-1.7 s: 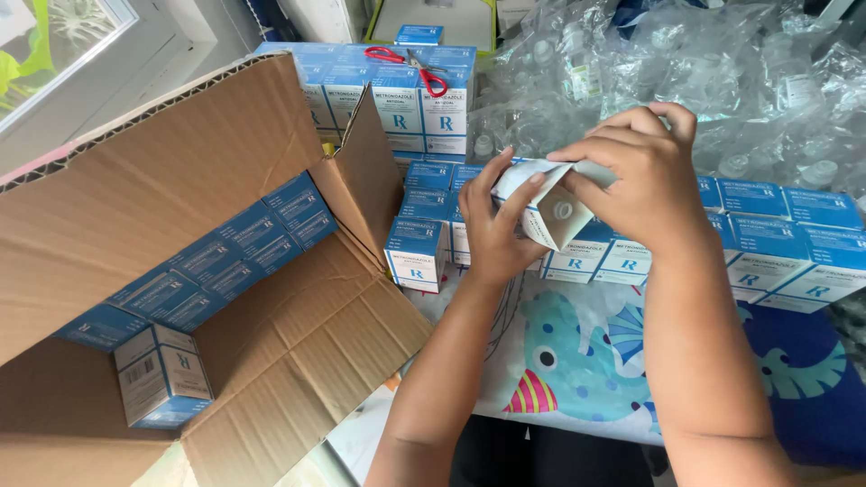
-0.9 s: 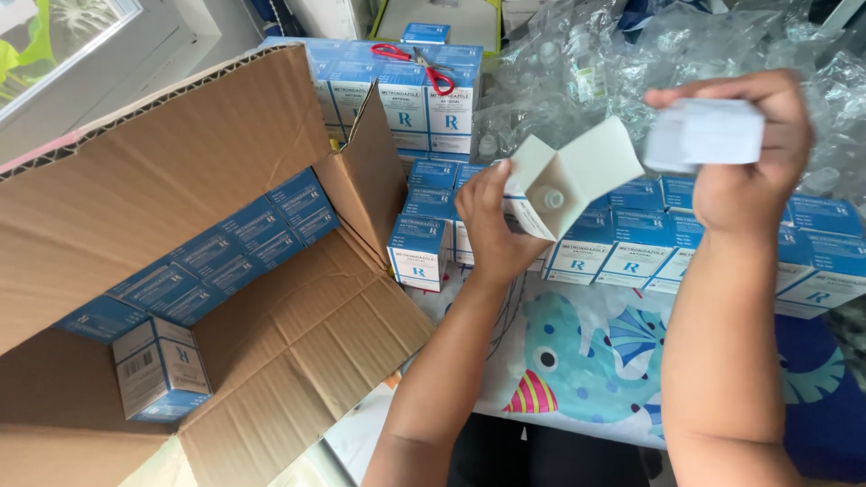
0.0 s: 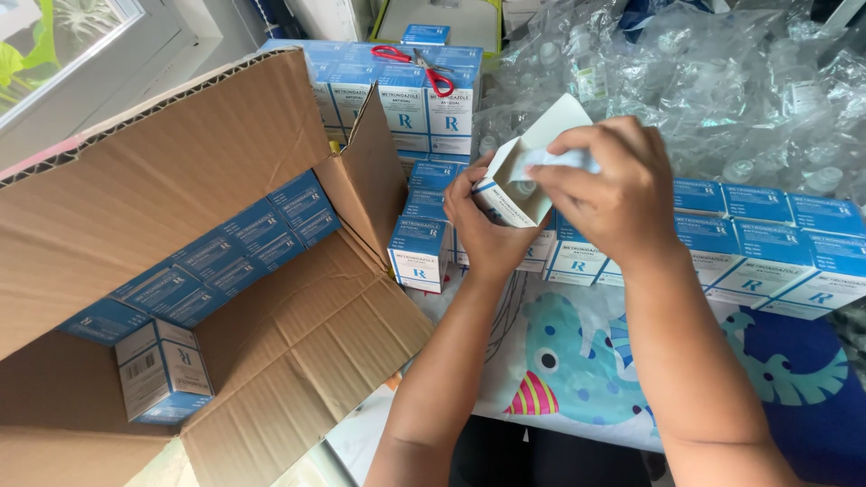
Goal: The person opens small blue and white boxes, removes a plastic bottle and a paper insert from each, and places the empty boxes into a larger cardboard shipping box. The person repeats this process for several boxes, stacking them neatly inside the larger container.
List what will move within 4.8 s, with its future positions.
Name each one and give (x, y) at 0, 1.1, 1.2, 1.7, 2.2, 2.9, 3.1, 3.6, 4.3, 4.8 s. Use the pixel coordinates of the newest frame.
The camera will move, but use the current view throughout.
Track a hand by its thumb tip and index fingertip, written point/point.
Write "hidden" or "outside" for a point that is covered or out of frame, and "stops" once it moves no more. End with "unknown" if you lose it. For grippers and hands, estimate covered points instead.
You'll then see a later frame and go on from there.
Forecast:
folded paper insert: (552, 162) (518, 163) (512, 167) (513, 173) (522, 177) (513, 170) (516, 175) hidden hidden hidden
left hand: (551, 201)/(484, 170) (549, 200)/(487, 173) (550, 205)/(478, 172) (544, 201)/(469, 172) (551, 212)/(482, 162) (538, 209)/(473, 163) (543, 207)/(486, 159) (539, 207)/(485, 180) (543, 205)/(468, 170) (528, 206)/(456, 168)
right hand: (545, 178)/(535, 176) (506, 196)/(538, 160) (505, 208)/(532, 178) (533, 199)/(515, 174) (538, 202)/(515, 186) (542, 224)/(523, 176) (556, 204)/(524, 188) (542, 204)/(511, 188) (514, 197)/(496, 171) (510, 226)/(482, 186)

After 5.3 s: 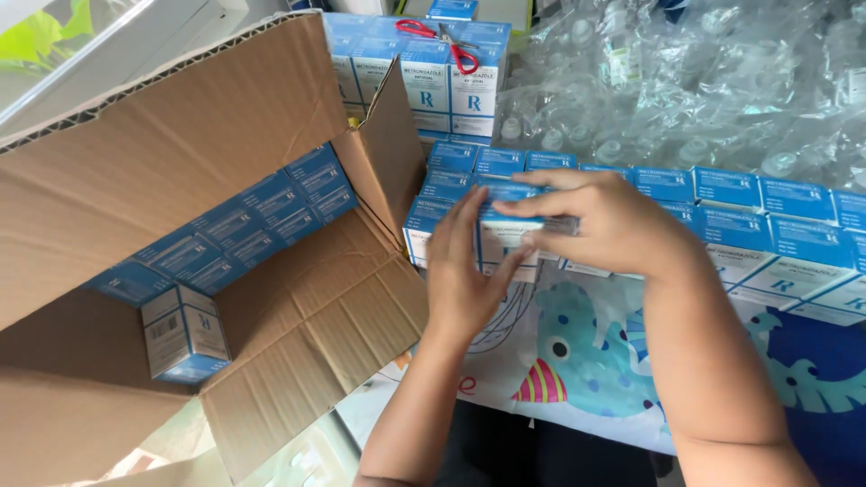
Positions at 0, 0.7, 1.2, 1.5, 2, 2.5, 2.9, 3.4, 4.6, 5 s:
blue and white medicine box: (509, 226) (474, 247) stops
blue and white medicine box: (184, 334) (184, 334) (184, 334) (183, 329) (363, 304) (565, 151) (585, 206) (578, 188) (573, 167) (588, 163)
left hand: (525, 250)/(478, 190) (466, 263)/(424, 214) (309, 310)/(251, 279) (240, 357)/(182, 327) (370, 320)/(333, 281) (572, 228)/(520, 126) (593, 262)/(539, 176) (588, 242)/(532, 181) (590, 237)/(536, 172) (579, 227)/(530, 167)
right hand: (533, 245)/(502, 206) (482, 269)/(454, 205) (415, 314)/(382, 253) (348, 356)/(319, 337) (393, 327)/(353, 235) (554, 176)/(590, 82) (609, 214)/(593, 142) (597, 192)/(590, 127) (590, 158)/(597, 104) (596, 149)/(593, 100)

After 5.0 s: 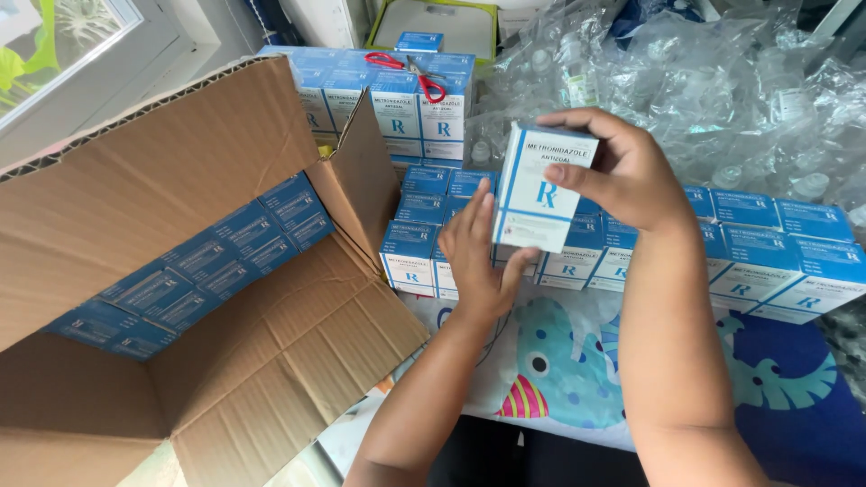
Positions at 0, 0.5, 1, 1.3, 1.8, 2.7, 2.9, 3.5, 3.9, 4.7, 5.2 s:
blue and white medicine box: (544, 187) (512, 216) (515, 196) (530, 195) (456, 205) (468, 220) (467, 221) (456, 211) (449, 207) (464, 211) (451, 201)
folded paper insert: hidden hidden hidden hidden hidden hidden hidden (480, 199) (471, 195) (476, 187) (501, 199)
clear plastic bottle: hidden hidden hidden hidden hidden hidden hidden hidden hidden (482, 201) (457, 195)
left hand: (540, 250)/(487, 193) (501, 254)/(456, 202) (529, 240)/(485, 206) (506, 236)/(481, 195) (483, 226)/(450, 195) (501, 231)/(449, 212) (502, 232)/(450, 215) (495, 227)/(422, 194) (482, 225)/(416, 191) (498, 230)/(448, 195) (489, 223)/(417, 191)
right hand: (548, 175)/(544, 126) (538, 234)/(523, 155) (514, 198)/(515, 132) (518, 215)/(528, 144) (470, 234)/(476, 167) (509, 151)/(517, 119) (491, 180)/(484, 173) (501, 220)/(485, 169) (502, 214)/(464, 178) (505, 185)/(472, 167) (523, 224)/(508, 185)

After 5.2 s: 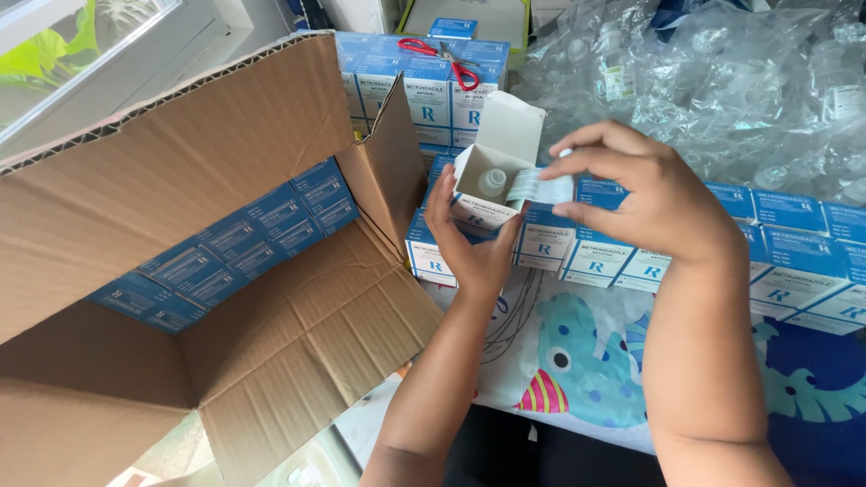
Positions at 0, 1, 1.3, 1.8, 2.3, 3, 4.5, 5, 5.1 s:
blue and white medicine box: (490, 187) (482, 190) (491, 194) (490, 189) (495, 189) (509, 196) (490, 191) stops
folded paper insert: (541, 187) (513, 189) (515, 184) (519, 174) (560, 182) hidden (545, 174) (508, 184) (504, 178)
clear plastic bottle: (492, 183) (483, 186) (514, 188) (581, 153) (630, 171) (555, 180) (497, 186) hidden hidden
left hand: (522, 212)/(452, 177) (514, 211)/(439, 183) (525, 221)/(476, 189) (518, 218)/(466, 183) (518, 219)/(466, 181) (538, 228)/(489, 193) (526, 216)/(456, 183) (522, 218)/(460, 186) (523, 219)/(462, 187)
right hand: (562, 214)/(549, 173) (537, 224)/(541, 203) (520, 209)/(513, 166) (655, 105)/(633, 100) (701, 91)/(652, 92) (606, 156)/(585, 129) (552, 202)/(561, 141) (522, 212)/(515, 187) (520, 203)/(506, 180)

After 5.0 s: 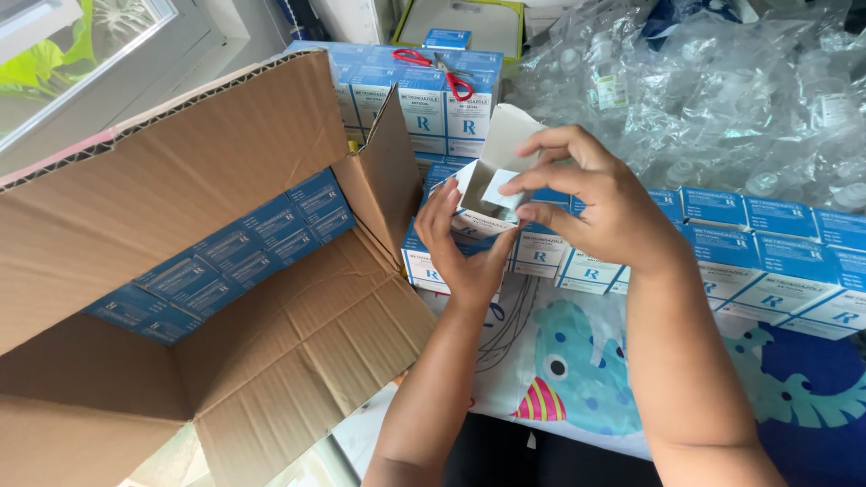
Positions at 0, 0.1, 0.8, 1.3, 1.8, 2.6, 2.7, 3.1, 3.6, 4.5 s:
blue and white medicine box: (487, 200) (487, 201) (475, 193) (484, 188) (478, 191) (470, 190) (469, 192) (555, 231) (528, 268) (528, 268)
folded paper insert: (503, 188) (500, 183) (482, 178) (485, 171) hidden hidden hidden hidden hidden hidden
left hand: (518, 222)/(456, 190) (519, 223)/(459, 191) (522, 227)/(423, 185) (519, 216)/(446, 180) (508, 218)/(452, 186) (497, 213)/(432, 178) (496, 213)/(428, 176) (518, 254)/(482, 198) (493, 213)/(499, 206) (372, 275)/(369, 257)
right hand: (518, 216)/(511, 191) (516, 207)/(501, 184) (518, 240)/(480, 178) (539, 188)/(512, 176) (497, 191)/(549, 95) (476, 212)/(467, 178) (480, 225)/(466, 184) (576, 250)/(548, 191) (562, 288)/(529, 206) (410, 301)/(379, 241)

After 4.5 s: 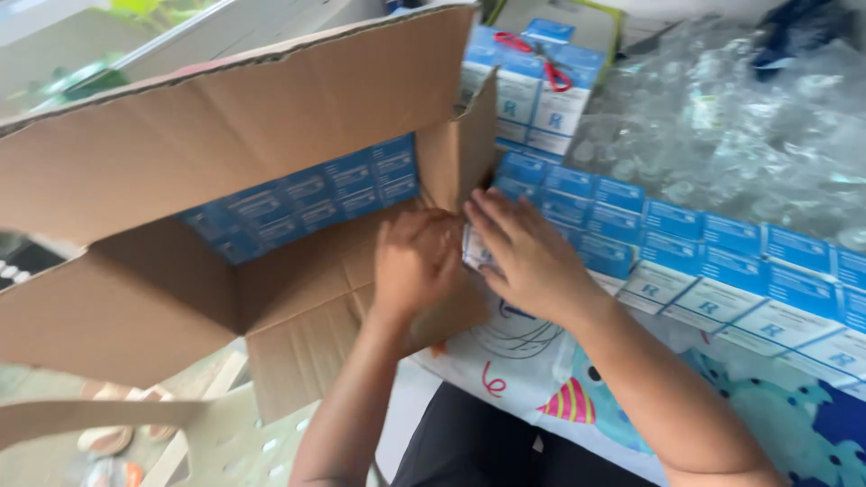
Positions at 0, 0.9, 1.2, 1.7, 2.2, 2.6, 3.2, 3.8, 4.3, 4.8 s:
blue and white medicine box: hidden hidden (234, 226) (340, 264) (566, 194) (677, 171) (652, 164) (658, 171) (647, 179) (633, 194)
left hand: (453, 237)/(454, 220) (238, 194)/(221, 183) (252, 215)/(229, 203) (355, 304)/(329, 226) (526, 163)/(522, 126) (659, 242)/(626, 149) (624, 224)/(610, 153) (611, 207)/(601, 163) (645, 250)/(613, 163) (587, 224)/(585, 165)
right hand: (482, 270)/(472, 205) (328, 255)/(306, 224) (328, 259)/(299, 224) (357, 297)/(336, 206) (563, 237)/(589, 128) (666, 196)/(728, 119) (668, 184)/(698, 99) (695, 180)/(703, 112) (662, 196)/(704, 113) (657, 198)/(672, 123)

